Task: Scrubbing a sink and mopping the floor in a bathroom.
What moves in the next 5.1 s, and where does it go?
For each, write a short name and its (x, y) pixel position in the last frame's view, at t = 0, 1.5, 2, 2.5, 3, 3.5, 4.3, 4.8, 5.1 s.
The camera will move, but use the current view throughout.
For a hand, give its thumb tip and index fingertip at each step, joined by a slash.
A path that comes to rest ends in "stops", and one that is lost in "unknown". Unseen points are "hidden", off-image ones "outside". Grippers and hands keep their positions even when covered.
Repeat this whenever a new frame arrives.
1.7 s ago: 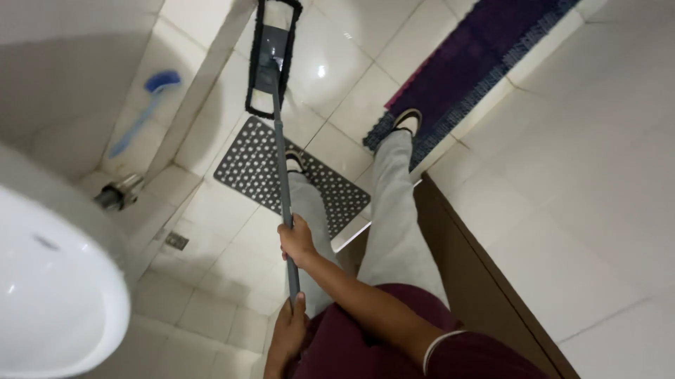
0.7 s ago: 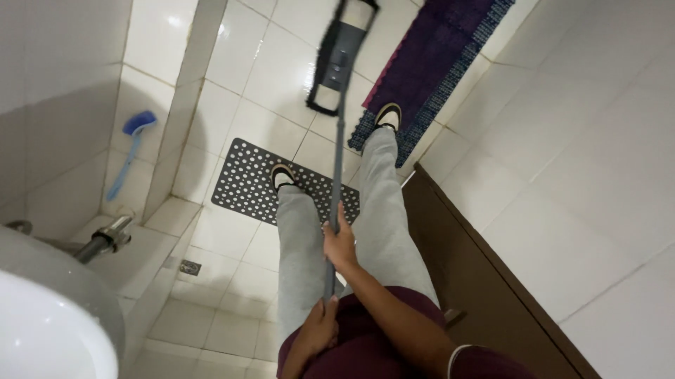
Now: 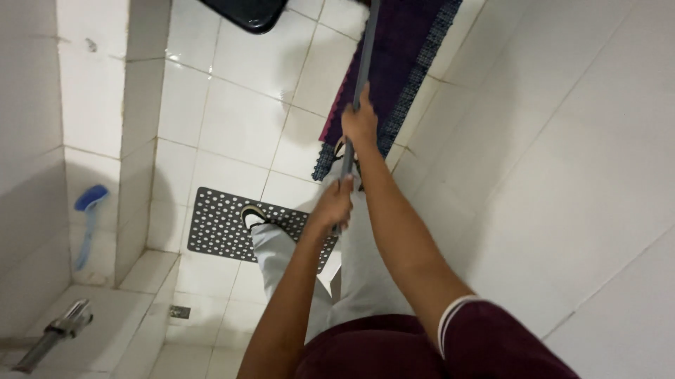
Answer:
grey flat mop with black-edged head: (365, 58) (281, 295) (331, 323) (304, 331) (207, 314) (177, 264) (144, 225) (140, 245) (136, 276)
left hand: (350, 176)/(351, 195) outside outside outside outside outside (172, 337)/(178, 335) outside outside
right hand: (350, 106)/(369, 81) (276, 345)/(289, 317) (321, 364)/(327, 341) (286, 365)/(298, 342) (201, 351)/(205, 330) (178, 332)/(198, 306) (154, 265)/(175, 238) (146, 323)/(166, 285) (129, 371)/(153, 332)

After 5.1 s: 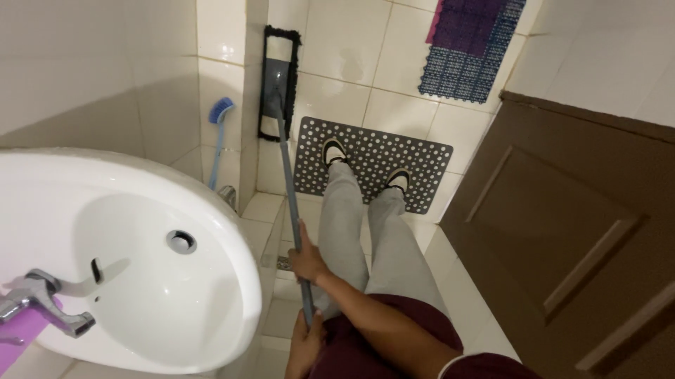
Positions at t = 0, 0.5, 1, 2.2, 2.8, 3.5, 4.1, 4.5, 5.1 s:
grey flat mop with black-edged head: (286, 158) (291, 111) (281, 85) (338, 201) (417, 169) (432, 85) outside outside outside
left hand: (319, 313)/(321, 315) (333, 259)/(331, 260) (301, 224)/(308, 235) (386, 324)/(385, 328) (418, 300)/(414, 298) (415, 233)/(403, 211) (460, 137)/(448, 141) outside outside
right hand: (291, 252)/(305, 219) (302, 197)/(309, 165) (288, 172)/(306, 132) (347, 270)/(349, 245) (393, 245)/(401, 214) (401, 195)/(407, 176) (447, 107)/(464, 82) outside outside

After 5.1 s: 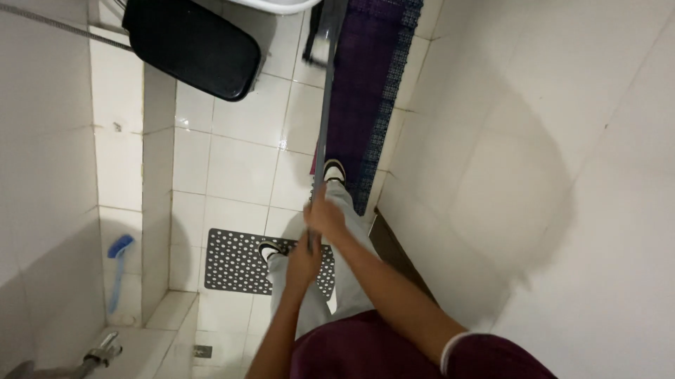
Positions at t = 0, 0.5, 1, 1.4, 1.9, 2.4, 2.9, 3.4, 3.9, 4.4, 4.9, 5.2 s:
grey flat mop with black-edged head: (326, 105) (319, 126) (325, 93) (291, 167) (221, 289) (187, 277) (172, 268) (158, 355) (170, 330) (161, 275) outside outside
left hand: (318, 237)/(313, 230) (319, 263)/(322, 270) (326, 191)/(333, 204) (284, 295)/(287, 305) outside outside (215, 373)/(214, 354) outside outside (207, 372)/(202, 348) outside outside
right hand: (309, 213)/(328, 190) (310, 215)/(323, 193) (318, 157)/(337, 131) (278, 251)/(296, 222) outside/(246, 337) (222, 338)/(230, 298) (210, 332)/(219, 285) outside/(206, 371) (225, 374)/(227, 340) (208, 306)/(215, 283) outside/(201, 339) outside

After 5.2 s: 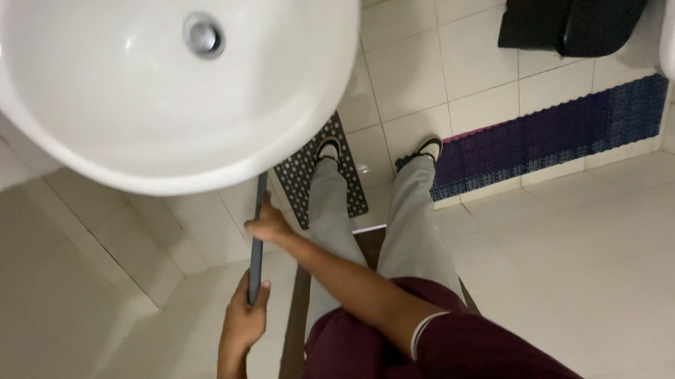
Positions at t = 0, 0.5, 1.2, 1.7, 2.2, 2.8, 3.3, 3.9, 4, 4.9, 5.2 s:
grey flat mop with black-edged head: (260, 195) (357, 122) (488, 145) (582, 161) (646, 140) (646, 148) (650, 147) (539, 162) (515, 164) (407, 233) (415, 227)
left hand: (268, 283)/(255, 271) (357, 281)/(337, 251) (426, 289)/(414, 263) (526, 285)/(504, 265) (587, 214)/(576, 205) (589, 223)/(571, 225) (604, 194)/(586, 200) (458, 222)/(447, 233) (431, 222)/(420, 231) (316, 263)/(318, 258) (324, 275)/(326, 269)
right hand: (249, 224)/(267, 183) (332, 204)/(344, 178) (425, 204)/(435, 187) (529, 210)/(516, 201) (592, 158)/(589, 153) (591, 177)/(587, 171) (610, 154)/(597, 150) (461, 184)/(456, 181) (432, 186)/(429, 182) (383, 288)/(379, 269) (393, 293)/(383, 277)

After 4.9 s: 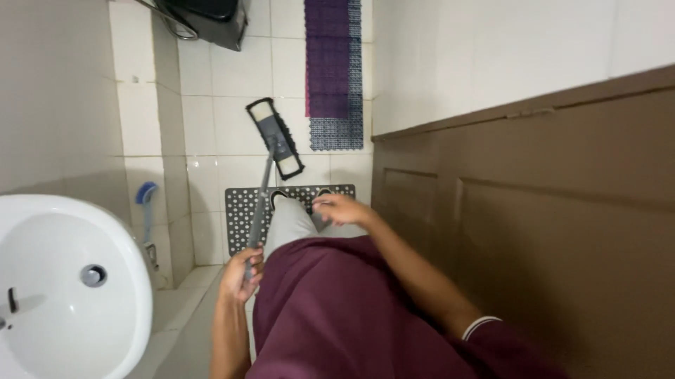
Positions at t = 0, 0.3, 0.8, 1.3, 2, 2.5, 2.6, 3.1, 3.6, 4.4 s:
grey flat mop with black-edged head: (266, 177) (257, 171) (254, 161) (269, 160) (378, 142) (375, 108) (377, 96) (383, 44) outside (381, 83)
left hand: (257, 250)/(259, 248) (265, 248)/(269, 245) (256, 198)/(263, 208) (300, 190)/(302, 197) (381, 183)/(381, 188) (379, 153)/(377, 159) (381, 140)/(377, 144) (391, 102)/(381, 111) (383, 37)/(372, 50) (399, 141)/(386, 129)
right hand: (316, 207)/(313, 203) (322, 200)/(320, 202) (272, 207)/(274, 220) (299, 238)/(296, 232) (369, 232)/(370, 216) (379, 174)/(383, 162) (381, 158)/(389, 151) (395, 112)/(400, 108) (378, 47)/(383, 43) (398, 147)/(399, 145)

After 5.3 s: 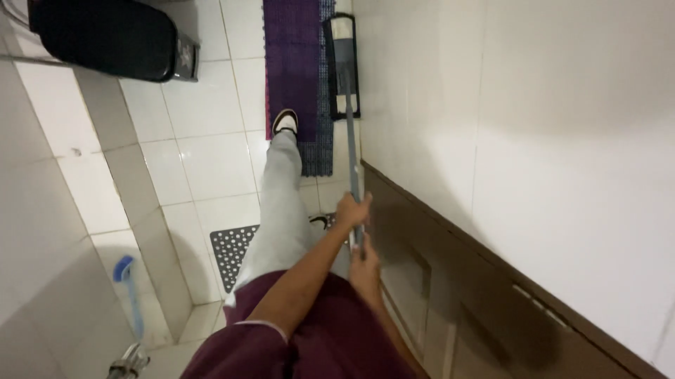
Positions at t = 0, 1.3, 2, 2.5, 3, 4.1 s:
grey flat mop with black-edged head: (351, 132) (340, 58) (339, 42) (340, 36) (339, 1) (340, 204)
left hand: (369, 195)/(354, 199) (347, 129)/(334, 111) (350, 108)/(333, 90) (352, 101)/(333, 84) (354, 53)/(331, 39) (340, 281)/(341, 259)
right hand: (358, 242)/(365, 223) (336, 175)/(342, 165) (339, 156)/(348, 147) (339, 143)/(345, 136) (345, 83)/(353, 77) (347, 326)/(354, 310)

